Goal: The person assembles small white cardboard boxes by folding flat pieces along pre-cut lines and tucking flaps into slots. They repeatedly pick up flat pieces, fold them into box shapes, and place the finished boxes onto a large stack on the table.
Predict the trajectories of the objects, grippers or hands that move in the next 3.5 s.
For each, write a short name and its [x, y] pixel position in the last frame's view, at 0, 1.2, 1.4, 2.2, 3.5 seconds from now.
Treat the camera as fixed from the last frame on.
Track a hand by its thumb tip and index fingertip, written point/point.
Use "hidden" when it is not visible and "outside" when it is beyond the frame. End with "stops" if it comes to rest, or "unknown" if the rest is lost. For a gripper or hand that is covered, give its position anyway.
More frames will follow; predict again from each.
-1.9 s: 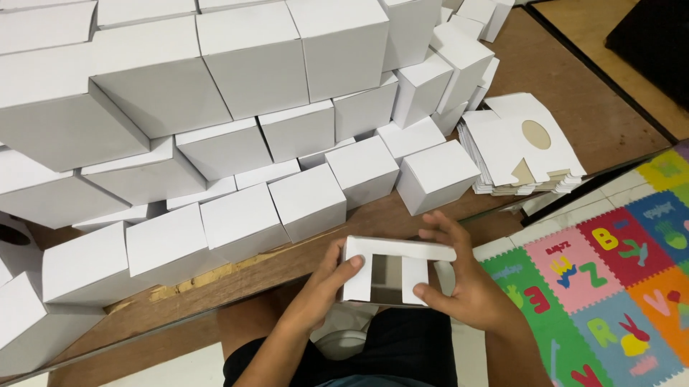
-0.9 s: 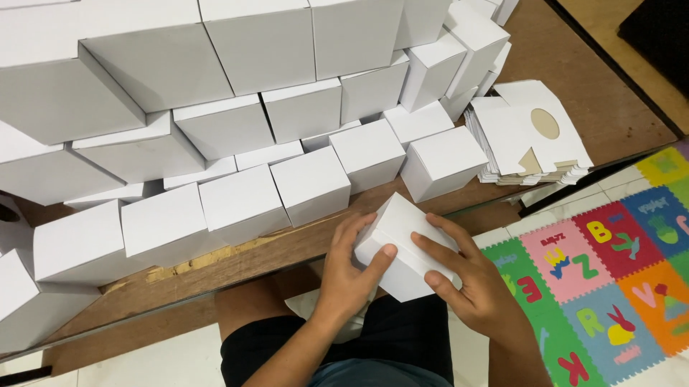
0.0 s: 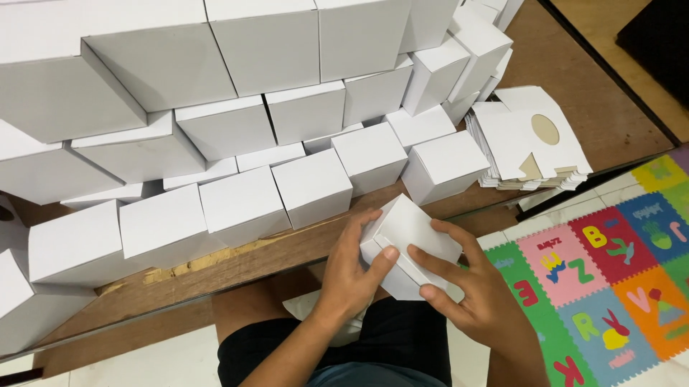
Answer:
white cardboard box: [409, 247] [423, 246] [422, 244] [428, 224] [515, 22]
left hand: [393, 249]/[382, 213] [397, 242]/[398, 214] [403, 233]/[401, 215] [406, 241]/[389, 191] [509, 142]/[486, 120]
right hand: [424, 289]/[412, 253] [420, 280]/[406, 244] [420, 279]/[407, 239] [420, 277]/[447, 222] [552, 84]/[580, 65]

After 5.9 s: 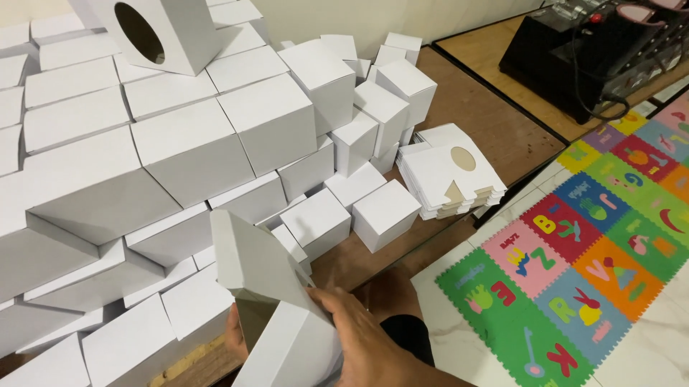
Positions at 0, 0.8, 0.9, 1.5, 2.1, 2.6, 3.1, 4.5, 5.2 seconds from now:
white folding carton with round window: [278, 312] [282, 300] [280, 298] [258, 293] [273, 296] [256, 301] [275, 300] [289, 275] [281, 276]
left hand: [249, 341]/[285, 345] [238, 341]/[250, 304] [231, 339]/[258, 312] [194, 305]/[207, 279] [243, 349]/[157, 310] [268, 332]/[255, 292] [240, 372]/[243, 292] [284, 283]/[292, 276] [294, 274]/[293, 273]
right hand: outside/[312, 288] [322, 294]/[333, 254] [321, 291]/[332, 252] [348, 258]/[307, 249] [330, 319]/[299, 249] [311, 318]/[293, 270] [310, 306]/[313, 274] [332, 273]/[310, 224] [337, 270]/[328, 217]

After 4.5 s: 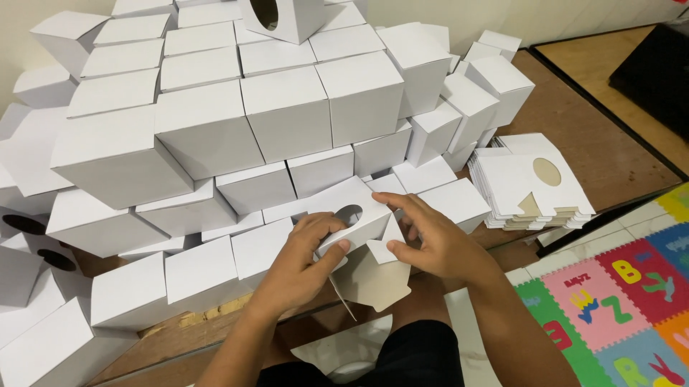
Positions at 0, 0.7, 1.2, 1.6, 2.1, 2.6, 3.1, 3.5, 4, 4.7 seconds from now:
white folding carton with round window: [355, 231] [353, 227] [356, 219] [361, 222] [360, 222] [356, 221] [362, 226] [360, 242] [350, 234] [341, 228]
left hand: [344, 243]/[352, 240] [356, 236]/[353, 237] [361, 231]/[356, 239] [363, 237]/[360, 244] [363, 239]/[360, 246] [363, 239]/[358, 250] [343, 237]/[350, 241] [378, 270]/[375, 279] [361, 265]/[369, 269] [342, 255]/[333, 278]
right hand: [389, 248]/[377, 196] [397, 242]/[398, 190] [381, 274]/[388, 265] [371, 278]/[378, 259] [366, 281]/[374, 260] [365, 280]/[370, 258] [466, 278]/[458, 230] [409, 281]/[410, 258] [390, 272]/[395, 255] [366, 262]/[374, 245]

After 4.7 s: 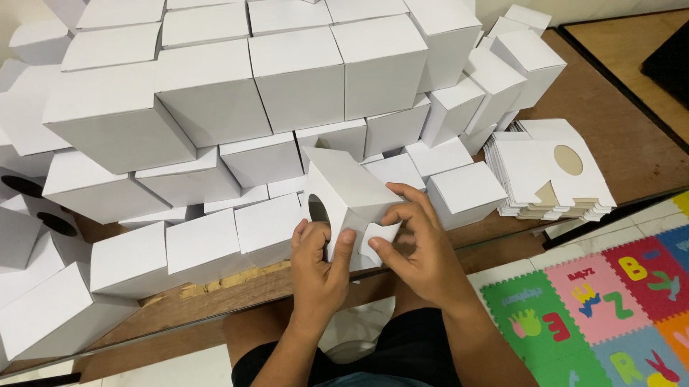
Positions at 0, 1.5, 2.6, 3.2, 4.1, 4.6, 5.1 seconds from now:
white folding carton with round window: [350, 204] [373, 213] [348, 184] [348, 184] [352, 179] stops
left hand: [349, 233]/[339, 256] [363, 282]/[365, 268] [328, 175]/[308, 146] [316, 177]/[306, 149] [319, 191]/[305, 147] [320, 200]/[305, 148] [320, 199]/[305, 149]
right hand: [374, 242]/[384, 224] [444, 260]/[420, 194] [389, 184]/[378, 172] [414, 143]/[404, 125] [356, 184]/[341, 171] [363, 184]/[343, 174] [365, 186]/[344, 175]

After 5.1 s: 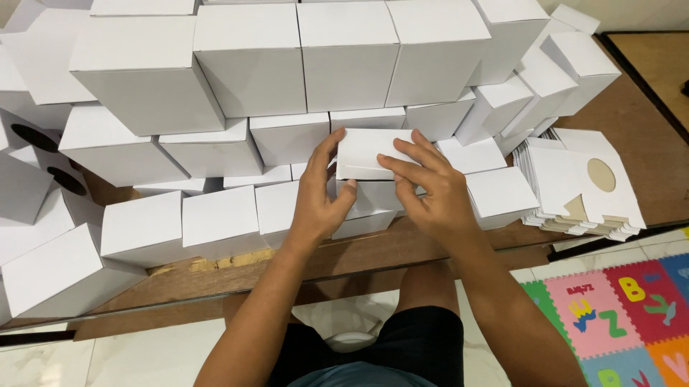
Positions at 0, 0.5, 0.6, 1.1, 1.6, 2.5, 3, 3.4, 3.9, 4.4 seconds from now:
white folding carton with round window: [377, 169] [377, 168] [376, 166] [375, 171] [326, 177] [163, 183] [134, 192] stops
white folding carton with round window: [586, 178] [586, 178] [586, 178] [586, 178] [586, 178] [586, 178] [586, 178] [586, 178] [589, 176] [628, 171]
left hand: [352, 187]/[342, 131] [353, 178]/[340, 128] [345, 162]/[341, 125] [351, 176]/[348, 144] [298, 207]/[268, 173] [94, 225]/[47, 208] [299, 218]/[287, 191] [515, 246]/[528, 198] [506, 223]/[508, 179] [538, 232]/[528, 206]
right hand: [402, 178]/[381, 164] [403, 181]/[376, 167] [395, 188]/[377, 165] [391, 185]/[378, 168] [337, 209]/[355, 153] [154, 212]/[144, 160] [292, 224]/[290, 174] [561, 208]/[579, 187] [536, 205]/[550, 196] [684, 219]/[681, 204]

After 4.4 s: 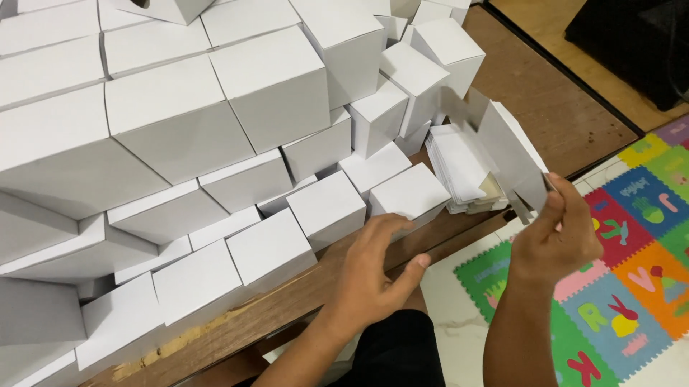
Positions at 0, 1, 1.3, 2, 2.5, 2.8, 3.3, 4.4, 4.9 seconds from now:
white folding carton with round window: [506, 156] [270, 250] [266, 273] [260, 264] [240, 233] [252, 269] [248, 283] [236, 274] [253, 261]
left hand: [424, 256]/[415, 226] [280, 342]/[296, 319] [235, 371]/[210, 260] [203, 287]/[213, 266] [137, 272]/[159, 248] [187, 276]/[204, 249] outside/[234, 352] [247, 323]/[244, 296] [244, 300]/[252, 279]
right hand: [558, 197]/[557, 179] [289, 313]/[307, 265] [287, 352]/[312, 258] [277, 263]/[300, 250] [340, 262]/[312, 228] [287, 360]/[265, 303] [299, 364]/[289, 289] [286, 303]/[253, 260] [308, 277]/[286, 217]

